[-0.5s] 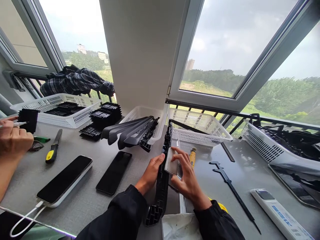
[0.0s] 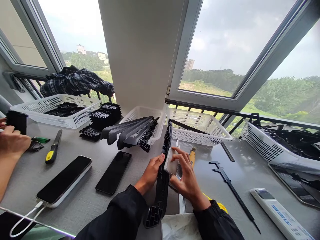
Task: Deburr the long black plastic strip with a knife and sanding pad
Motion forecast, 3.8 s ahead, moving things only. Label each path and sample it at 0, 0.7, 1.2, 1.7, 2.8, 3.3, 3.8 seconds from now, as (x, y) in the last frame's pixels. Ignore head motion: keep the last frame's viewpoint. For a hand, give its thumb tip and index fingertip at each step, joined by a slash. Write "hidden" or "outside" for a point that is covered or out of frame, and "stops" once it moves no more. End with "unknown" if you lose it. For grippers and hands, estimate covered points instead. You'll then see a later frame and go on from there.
long black plastic strip: (163, 171) (167, 173) (164, 172) (160, 170) (163, 170) (159, 165) (159, 161)
small sanding pad: (171, 161) (172, 158) (176, 155) (169, 162) (169, 161) (164, 172) (164, 172)
left hand: (166, 154)/(168, 165) (171, 158)/(173, 162) (169, 160)/(170, 164) (163, 158)/(165, 158) (164, 154)/(165, 159) (161, 151)/(164, 158) (162, 149)/(165, 158)
right hand: (174, 175)/(172, 165) (172, 164)/(174, 154) (173, 161)/(176, 153) (173, 177)/(167, 164) (173, 174)/(167, 163) (169, 186)/(161, 174) (169, 187)/(160, 174)

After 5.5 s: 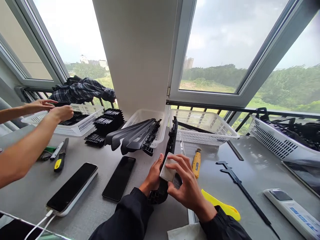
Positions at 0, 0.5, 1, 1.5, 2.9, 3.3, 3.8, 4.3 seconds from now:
long black plastic strip: (169, 153) (166, 154) (172, 159) (163, 151) (176, 160) (180, 162) (180, 164) (175, 160)
small sanding pad: (169, 168) (170, 165) (180, 157) (173, 164) (182, 166) (188, 162) (190, 162) (177, 173)
left hand: (165, 153)/(171, 159) (164, 152)/(169, 161) (173, 158)/(172, 169) (165, 152)/(170, 153) (174, 159)/(181, 168) (176, 160)/(179, 175) (177, 162)/(182, 176) (172, 157)/(176, 170)
right hand: (174, 181)/(166, 169) (174, 178)/(168, 166) (176, 162)/(178, 153) (170, 170)/(171, 159) (180, 158)/(189, 172) (186, 155)/(194, 169) (187, 154)/(197, 169) (176, 161)/(186, 175)

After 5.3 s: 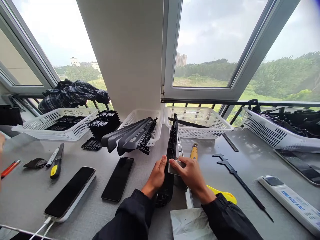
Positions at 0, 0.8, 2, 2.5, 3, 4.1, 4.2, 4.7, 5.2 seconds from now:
long black plastic strip: (171, 153) (174, 143) (174, 139) (178, 138) (181, 140) (181, 139) (179, 137) (168, 135) (174, 138)
small sanding pad: (174, 167) (180, 161) (180, 158) (185, 161) hidden (188, 159) (186, 160) (178, 169) (178, 172)
left hand: (168, 155)/(176, 165) (177, 164)/(177, 159) (173, 161)/(173, 152) (180, 166)/(178, 153) (182, 168)/(181, 156) (181, 171)/(179, 156) (180, 169)/(178, 155) (173, 159)/(170, 149) (166, 155)/(173, 151)
right hand: (170, 159)/(181, 172) (177, 153)/(187, 165) (176, 159)/(179, 152) (181, 151)/(185, 150) unknown

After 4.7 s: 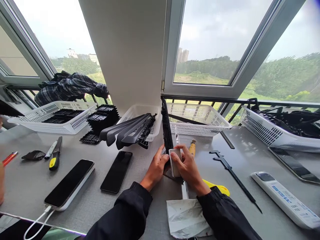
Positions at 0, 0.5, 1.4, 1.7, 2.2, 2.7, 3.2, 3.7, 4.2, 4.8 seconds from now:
long black plastic strip: (166, 130) (173, 133) (138, 118) (125, 126) (99, 187) (97, 182) (106, 192) (109, 188) (113, 193) (126, 206)
small sanding pad: (175, 163) (174, 165) (173, 165) (175, 163) (179, 157) (176, 158) (178, 155) (178, 155) (176, 161) (174, 162)
left hand: (171, 153)/(168, 143) (164, 149)/(171, 146) (165, 149)/(166, 143) (169, 152)/(166, 147) (167, 153)/(163, 154) (165, 152)/(162, 152) (171, 158)/(173, 150) (175, 159)/(175, 152) (177, 161)/(178, 153) (173, 159)/(174, 152)
right hand: (172, 152)/(174, 151) (168, 155)/(173, 154) (170, 154)/(171, 153) (173, 153)/(172, 154) (175, 152)/(175, 154) (174, 152)/(174, 154) (178, 150)/(179, 155) (177, 150)/(176, 154) (174, 152)/(174, 157) (171, 155)/(172, 159)

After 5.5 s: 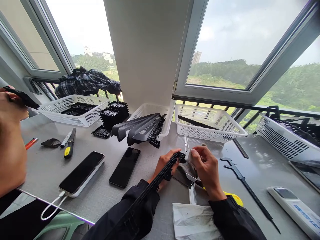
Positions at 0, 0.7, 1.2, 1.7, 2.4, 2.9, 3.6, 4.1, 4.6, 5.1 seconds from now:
long black plastic strip: (142, 197) (121, 175) (122, 172) (123, 171) (124, 170) (122, 169) (119, 173) (118, 173) (118, 177) (117, 183)
small sanding pad: (190, 159) (191, 165) (189, 163) (191, 162) (196, 157) (182, 160) (188, 155) (190, 159) (186, 159) (192, 157)
left hand: (179, 158)/(183, 151) (188, 177)/(183, 179) (189, 177)/(184, 179) (190, 176)/(183, 178) (190, 173)/(194, 174) (190, 171)/(186, 177) (189, 165)/(179, 172) (186, 163)/(183, 171) (187, 165)/(180, 171) (186, 163)/(188, 165)
right hand: (191, 150)/(191, 154) (188, 153)/(192, 163) (186, 154)/(190, 162) (189, 152)/(192, 162) (199, 150)/(196, 156) (182, 159)/(187, 162) (182, 157)/(185, 148) (184, 156)/(187, 152) (180, 156)/(182, 155) (188, 150)/(190, 155)

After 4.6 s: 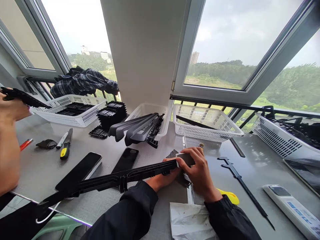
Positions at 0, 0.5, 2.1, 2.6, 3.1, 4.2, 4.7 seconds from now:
long black plastic strip: (116, 179) (115, 185) (117, 194) (117, 190) (118, 193) stops
small sanding pad: (184, 159) (190, 158) (185, 163) (184, 162) (186, 161) (188, 162) (176, 170)
left hand: (185, 166)/(178, 171) (184, 163)/(186, 166) (180, 158)/(184, 155) (184, 168)/(180, 173) (186, 171)/(181, 175) (187, 173)/(186, 177) (186, 172)/(180, 175)
right hand: (178, 157)/(181, 156) (186, 151)/(188, 155) (180, 156)/(181, 155) (180, 156)/(181, 158) (182, 153)/(184, 157) (187, 154)/(189, 160) (175, 162)/(175, 165)

